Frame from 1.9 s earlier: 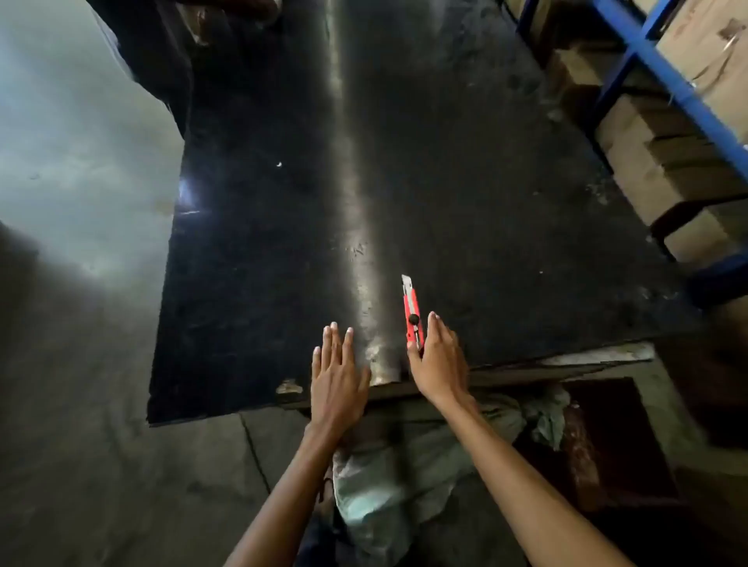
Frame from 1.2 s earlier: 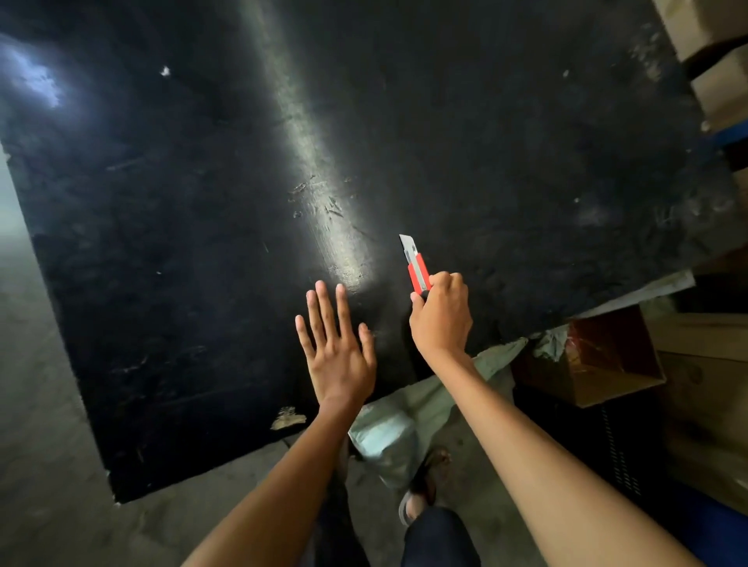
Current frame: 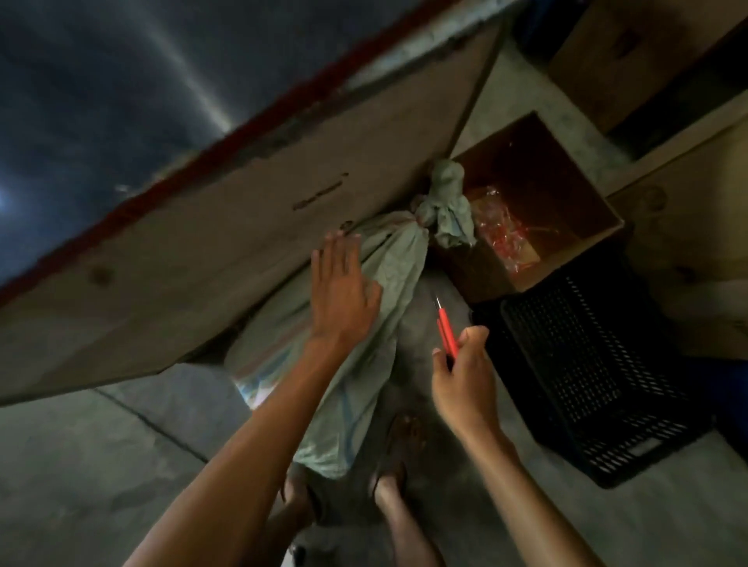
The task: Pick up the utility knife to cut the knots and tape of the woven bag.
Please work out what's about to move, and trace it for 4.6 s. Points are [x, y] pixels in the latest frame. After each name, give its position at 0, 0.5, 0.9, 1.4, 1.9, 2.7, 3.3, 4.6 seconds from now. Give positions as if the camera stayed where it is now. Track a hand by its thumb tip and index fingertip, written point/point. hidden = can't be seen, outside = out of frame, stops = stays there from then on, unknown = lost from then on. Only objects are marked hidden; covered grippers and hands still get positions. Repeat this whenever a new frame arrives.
red utility knife: [446, 331] [450, 292] [427, 289] [365, 337] [331, 346] [331, 352] [332, 357] [334, 365]
green woven bag: [345, 357] [345, 357] [362, 311] [326, 345] [320, 355] stops
left hand: [374, 281]/[352, 235] [428, 248]/[404, 207] [415, 259]/[397, 240] [338, 321]/[326, 296] [297, 313]/[315, 311] [288, 323]/[297, 307] [285, 320]/[301, 319] [283, 331]/[290, 330]
right hand: [441, 350]/[457, 343] [442, 296]/[452, 298] [417, 294]/[429, 294] [356, 344]/[369, 337] [335, 352]/[340, 345] [326, 358]/[334, 345] [327, 364]/[331, 349] [328, 372]/[335, 355]

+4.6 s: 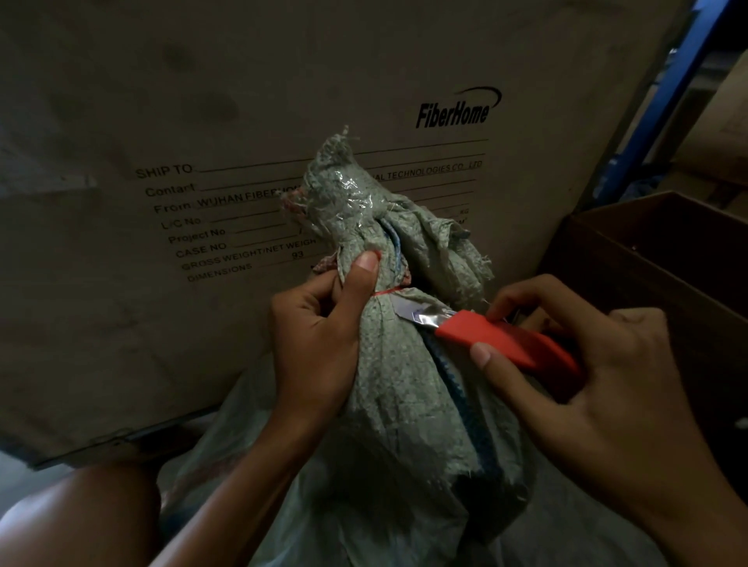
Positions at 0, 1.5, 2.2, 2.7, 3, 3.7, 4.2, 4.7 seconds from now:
red utility knife: [491, 339] [478, 341] [453, 344] [454, 351] [445, 349] [448, 350] [440, 351] [441, 353]
left hand: [368, 254]/[360, 318] [365, 262]/[358, 330] [349, 267]/[363, 328] [350, 268]/[363, 320] [347, 268]/[361, 330] [347, 270]/[372, 313] [341, 268]/[342, 341] [353, 281]/[354, 344]
right hand: [475, 350]/[488, 321] [453, 367]/[481, 338] [437, 365]/[471, 342] [435, 360]/[453, 343] [421, 369]/[450, 345] [427, 367]/[455, 344] [410, 367]/[447, 341] [416, 369]/[455, 359]

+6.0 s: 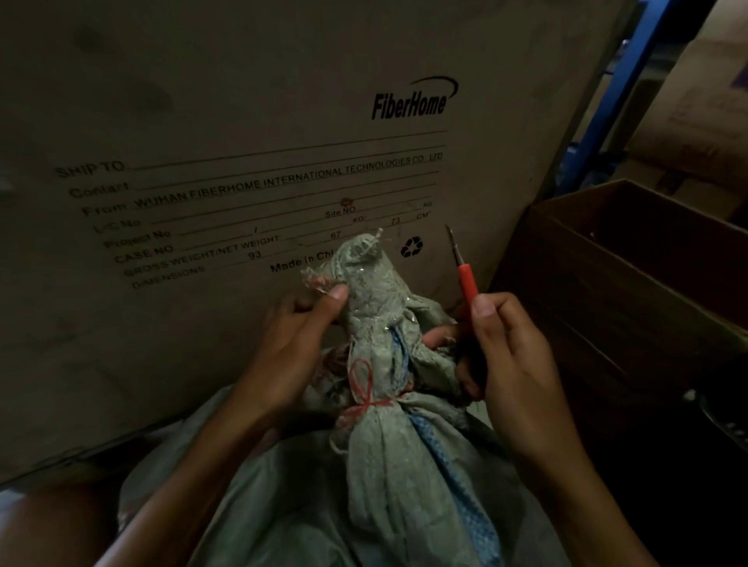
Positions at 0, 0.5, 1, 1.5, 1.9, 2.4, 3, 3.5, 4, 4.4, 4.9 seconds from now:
red utility knife: [467, 284] [456, 287] [461, 293] [453, 304] [433, 316] [428, 335] [423, 340] [434, 344] [438, 316] [428, 322] [429, 313]
green woven bag: [374, 450] [362, 474] [370, 486] [374, 486] [370, 469] [353, 439] [354, 440] [351, 438] [372, 454] [363, 438] [363, 443]
left hand: [342, 272]/[363, 314] [333, 281]/[359, 311] [404, 372]/[372, 310] [392, 404]/[382, 329] [382, 359]/[370, 308] [343, 318]/[324, 273] [346, 319]/[315, 269] [327, 317]/[314, 273] [347, 321]/[368, 306] [326, 279]/[357, 285] [317, 310]/[367, 297]
right hand: [483, 300]/[458, 321] [472, 301]/[442, 328] [474, 304]/[448, 327] [464, 320]/[450, 336] [440, 322]/[435, 325] [449, 332]/[439, 384] [443, 338]/[426, 369] [456, 330]/[429, 370] [460, 316]/[442, 367] [453, 323]/[436, 379] [458, 320]/[436, 359]

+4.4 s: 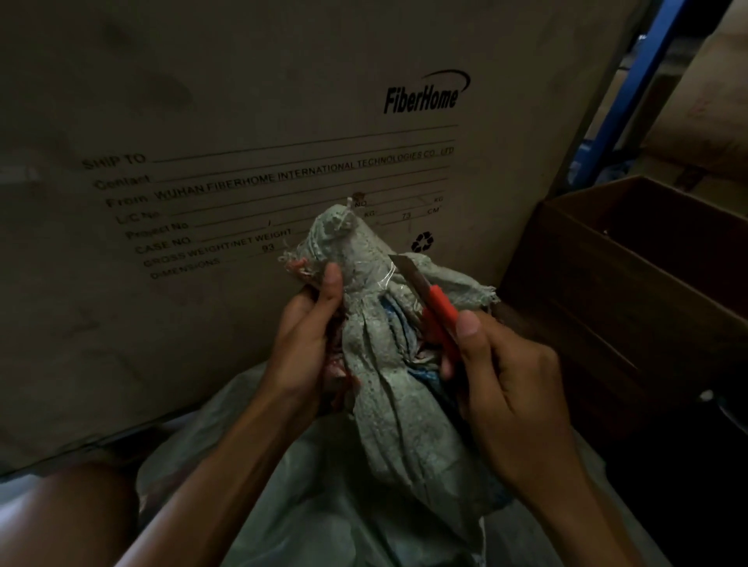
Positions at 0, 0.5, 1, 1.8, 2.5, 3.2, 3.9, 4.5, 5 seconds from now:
red utility knife: [439, 311] [441, 301] [435, 302] [406, 337] [489, 309] [486, 313] [547, 292] [525, 298] [474, 320]
green woven bag: [374, 427] [374, 431] [373, 434] [352, 435] [394, 458] [388, 468] [388, 455] [405, 460] [367, 465]
left hand: [339, 269]/[368, 278] [329, 301]/[379, 287] [346, 287]/[368, 286] [307, 253]/[338, 264] [387, 287]/[425, 307] [403, 316]/[412, 312] [383, 294]/[381, 304] [399, 322]/[396, 278] [384, 290]/[384, 293]
right hand: [465, 312]/[447, 367] [470, 307]/[448, 346] [459, 310]/[436, 338] [423, 341]/[406, 357] [450, 323]/[441, 329] [452, 326]/[439, 334] [473, 311]/[492, 306] [458, 341]/[468, 303] [452, 321]/[457, 304]

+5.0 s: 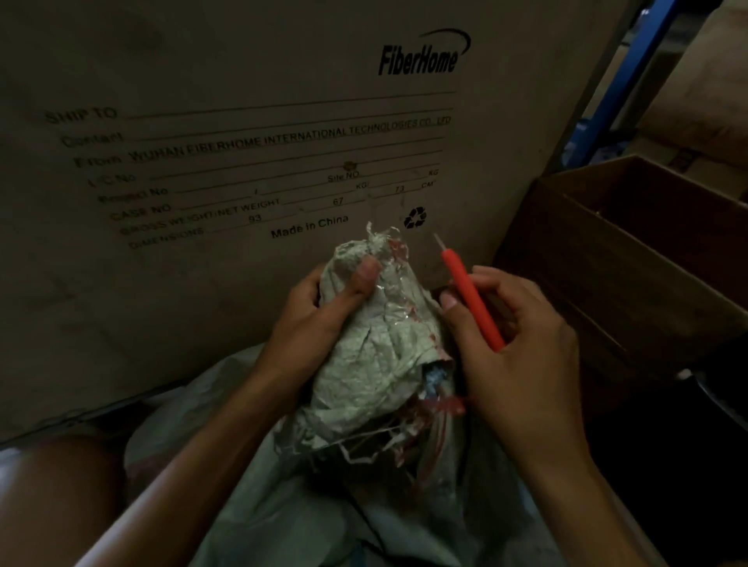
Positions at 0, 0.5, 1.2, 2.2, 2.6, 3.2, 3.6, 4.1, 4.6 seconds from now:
red utility knife: [469, 295] [446, 297] [428, 306] [426, 344] [514, 284] [487, 287] [507, 284] [483, 287] [489, 296]
green woven bag: [356, 438] [346, 423] [335, 421] [334, 435] [370, 446] [391, 456] stops
left hand: [377, 262]/[376, 268] [345, 246]/[366, 260] [355, 251]/[359, 261] [332, 253]/[342, 276] [382, 270]/[385, 282] [418, 327]/[429, 314] [412, 325]/[424, 314] [417, 368]/[419, 336] [407, 362]/[424, 335]
right hand: [446, 295]/[451, 279] [440, 308]/[426, 301] [418, 316]/[410, 307] [412, 350]/[411, 327] [474, 296]/[471, 309] [441, 315]/[436, 294] [452, 311]/[464, 319] [442, 314]/[434, 300] [446, 312]/[448, 316]

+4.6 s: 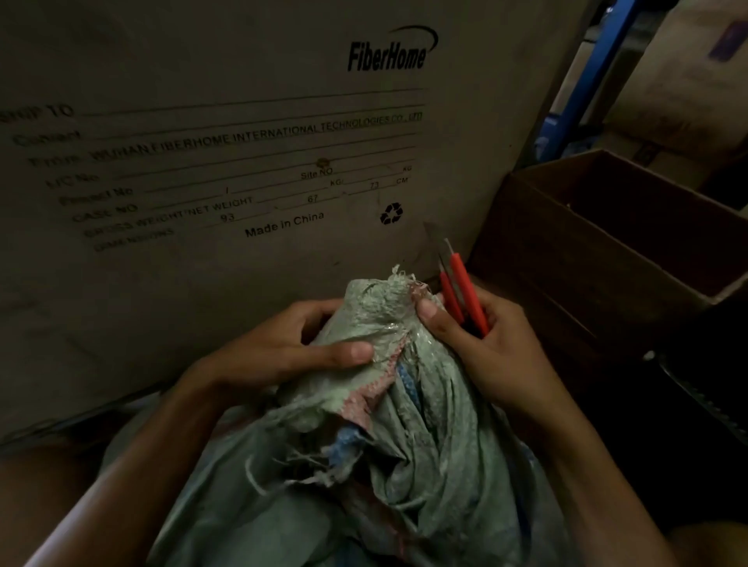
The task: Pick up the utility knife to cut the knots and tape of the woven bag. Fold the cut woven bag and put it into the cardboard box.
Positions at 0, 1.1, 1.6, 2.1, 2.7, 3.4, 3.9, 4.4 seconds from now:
red utility knife: [459, 288] [450, 295] [433, 327] [471, 307] [419, 326] [516, 407] outside outside
green woven bag: [368, 444] [367, 457] [351, 458] [355, 446] [338, 445] [342, 499] [364, 517] [365, 477]
left hand: [381, 354]/[398, 328] [359, 405]/[388, 328] [306, 350]/[314, 316] [354, 345]/[335, 248] [355, 298]/[362, 309] [366, 384]/[379, 338] [384, 401]/[392, 351] [398, 335]/[381, 306]
right hand: [418, 305]/[422, 308] [414, 308]/[415, 323] [421, 396]/[426, 332] [428, 359]/[446, 318] [354, 382]/[387, 333] [515, 406]/[528, 394] [519, 527]/[523, 526] [500, 365]/[491, 364]

